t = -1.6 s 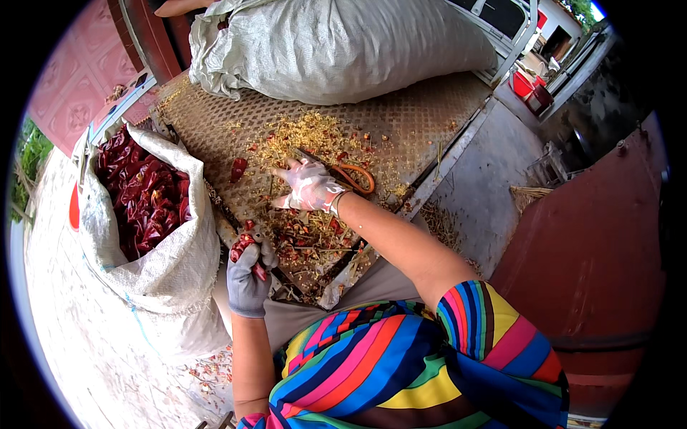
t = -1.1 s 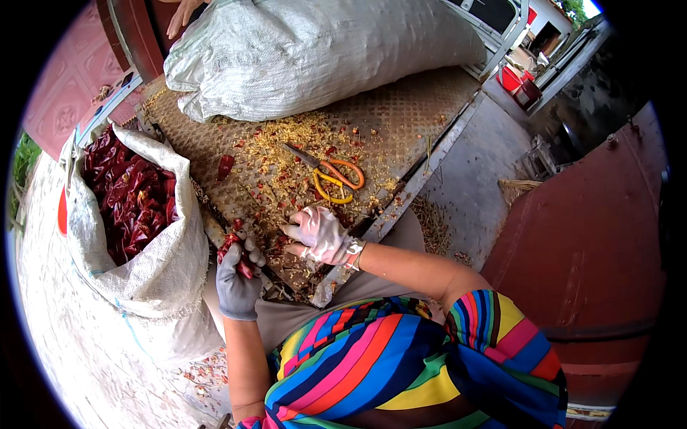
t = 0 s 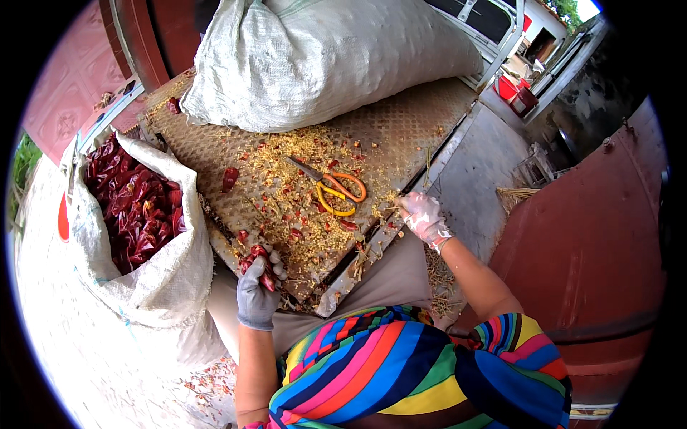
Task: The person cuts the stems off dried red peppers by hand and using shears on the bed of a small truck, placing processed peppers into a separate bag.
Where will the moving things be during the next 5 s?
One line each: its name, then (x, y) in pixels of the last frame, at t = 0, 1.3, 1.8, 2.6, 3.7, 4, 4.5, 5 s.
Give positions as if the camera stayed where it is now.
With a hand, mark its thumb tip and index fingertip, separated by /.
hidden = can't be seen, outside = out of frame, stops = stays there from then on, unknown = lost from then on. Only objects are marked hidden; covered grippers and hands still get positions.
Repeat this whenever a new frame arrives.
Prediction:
handful of dried red peppers: (257, 266) (270, 259) (277, 266) (286, 269) (264, 276) (281, 272) (282, 265) (286, 267)
broad flat dried red pepper: hidden hidden hidden (220, 190) (251, 209) stops
left hand: (256, 261)/(264, 249) (287, 261)/(277, 244) (300, 269)/(293, 246) (301, 277)/(297, 259) (257, 261)/(272, 247) (275, 261)/(290, 250) (286, 273)/(289, 264) (291, 273)/(288, 253)
right hand: (402, 212)/(399, 207) (293, 247)/(292, 239) (283, 255)/(276, 250) (256, 191)/(244, 178) (295, 227)/(271, 232) (285, 247)/(258, 245) (305, 249)/(255, 227) (306, 263)/(259, 235)

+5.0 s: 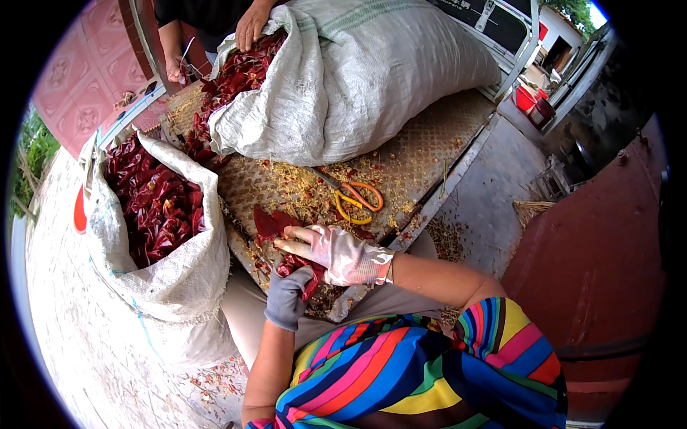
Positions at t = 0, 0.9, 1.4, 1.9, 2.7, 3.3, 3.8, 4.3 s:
handful of dried red peppers: (302, 270) (312, 263) (305, 262) (303, 263) (299, 258) (302, 263) (305, 266) (320, 277)
broad flat dried red pepper: (265, 222) (265, 222) (265, 222) (265, 222) (316, 250) hidden hidden hidden
long dark red dried pepper: (287, 221) (293, 182) (285, 192) (282, 199) (261, 214) (328, 201) stops
left hand: (306, 277)/(304, 257) (313, 262)/(316, 252) (319, 264)/(315, 254) (316, 268)/(312, 257) (312, 269)/(302, 251) (312, 265)/(310, 258) (315, 267)/(314, 257) (330, 286)/(331, 273)
right hand: (322, 267)/(277, 238) (315, 232)/(310, 229) (313, 242)/(316, 229) (319, 236)/(321, 237) (344, 233)/(330, 242) (329, 250)/(315, 237) (323, 245)/(323, 248) (323, 247)/(317, 245)

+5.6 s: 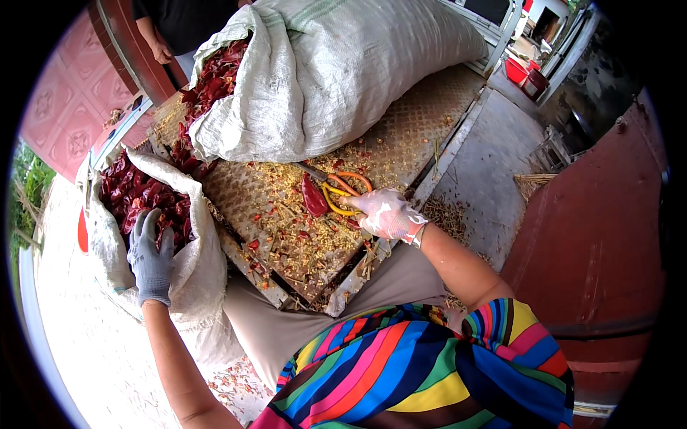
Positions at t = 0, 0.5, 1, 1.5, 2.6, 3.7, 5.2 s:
shears with orange and yellow handles: (334, 184) (334, 184) (334, 184) (334, 184) (334, 184) (366, 184) (380, 176)
long dark red dried pepper: (313, 196) (311, 199) (303, 200) (315, 237) (309, 254) (272, 296) (266, 299)
left hand: (165, 230)/(156, 210) (268, 251)/(263, 226) (304, 255)/(300, 222) (310, 249)/(301, 215) (317, 256)/(318, 261) (258, 275)/(258, 272) (247, 275)/(255, 274)
right hand: (362, 217)/(349, 198) (323, 221)/(336, 211) (316, 219)/(330, 208) (319, 230)/(321, 229) (321, 216)/(309, 225) (383, 189)/(387, 183) (286, 269)/(252, 226)

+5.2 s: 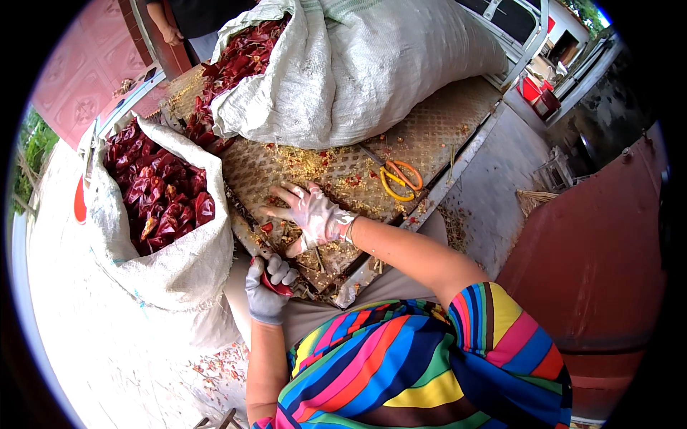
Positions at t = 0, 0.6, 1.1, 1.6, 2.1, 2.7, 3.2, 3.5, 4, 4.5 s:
large white woven sack with green stripes: (354, 66) (354, 66) (354, 66) (354, 50) (349, 61) (348, 73) (357, 57) stops
long dark red dried pepper: (276, 285) (275, 283) (277, 284) (284, 286) (282, 287) (281, 285) (283, 285) (272, 269) (277, 249) (299, 252)
dried red pepper with long pale stem: hidden hidden hidden hidden hidden (288, 189) (296, 200) (302, 207) (314, 222) (305, 248)
left hand: (254, 261)/(263, 259) (253, 259)/(263, 253) (256, 260)/(266, 254) (265, 262)/(277, 257) (264, 264)/(276, 258) (261, 261)/(273, 255) (269, 263)/(279, 254) (277, 261)/(277, 253) (299, 252)/(282, 220) (321, 254)/(316, 238)
right hand: (293, 258)/(262, 211) (324, 215)/(331, 221) (409, 224)/(408, 200) (248, 120)/(235, 79) (336, 174)/(312, 171) (332, 208)/(332, 199) (302, 196)/(276, 190) (313, 201)/(283, 192) (327, 207)/(303, 193) (319, 246)/(308, 235)

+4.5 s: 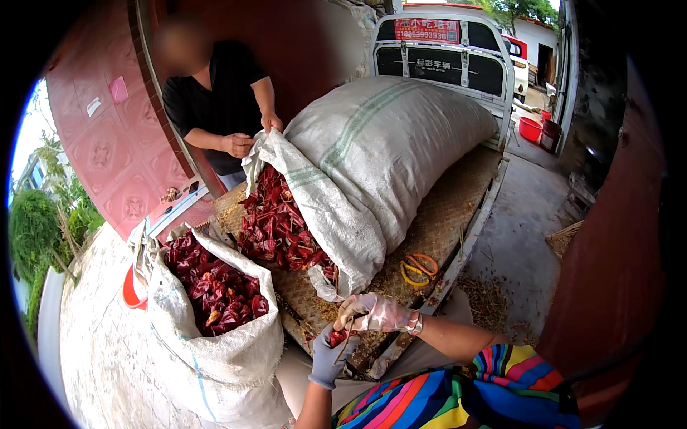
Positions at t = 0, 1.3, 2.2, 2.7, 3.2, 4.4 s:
large white woven sack with green stripes: (365, 166) (365, 166) (363, 175) (385, 151) (384, 153) (391, 161)
left hand: (353, 338)/(349, 326) (350, 341)/(352, 339) (344, 341)/(343, 340) (343, 345)/(345, 341) (338, 344)/(341, 341) (336, 344)/(341, 338)
right hand: (349, 331)/(340, 324) (348, 316)/(344, 323) (310, 267)/(298, 260) (312, 239)/(307, 235) (361, 253)/(351, 238) (354, 255)/(349, 244)

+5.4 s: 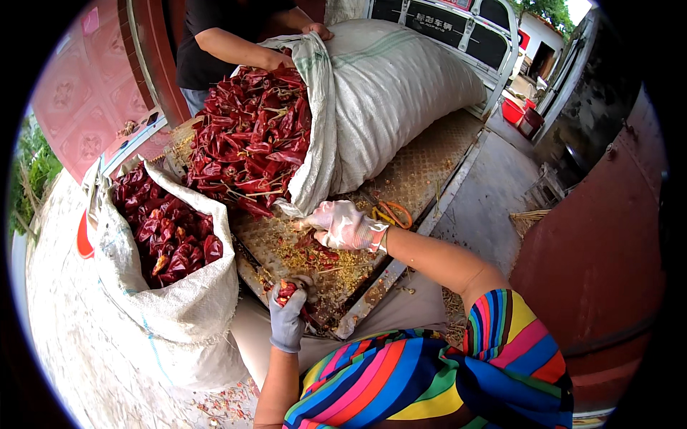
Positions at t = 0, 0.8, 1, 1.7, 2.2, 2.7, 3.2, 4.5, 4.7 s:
shears with orange and yellow handles: (386, 212) (386, 212) (386, 212) (386, 212) (386, 212) (377, 211) (391, 221) (369, 293) (366, 294)
left hand: (301, 292)/(300, 286) (313, 284)/(308, 270) (308, 284)/(311, 280) (307, 290)/(311, 284) (302, 287)/(305, 280) (300, 288)/(301, 286) (305, 288)/(303, 288) stops
right hand: (317, 235)/(299, 225) (313, 277)/(287, 256) (317, 279)/(294, 261) (315, 252)/(309, 262) (387, 231)/(386, 227) (377, 226)/(383, 216) (400, 227)/(404, 223) (374, 303)/(375, 281) (371, 309)/(374, 289)

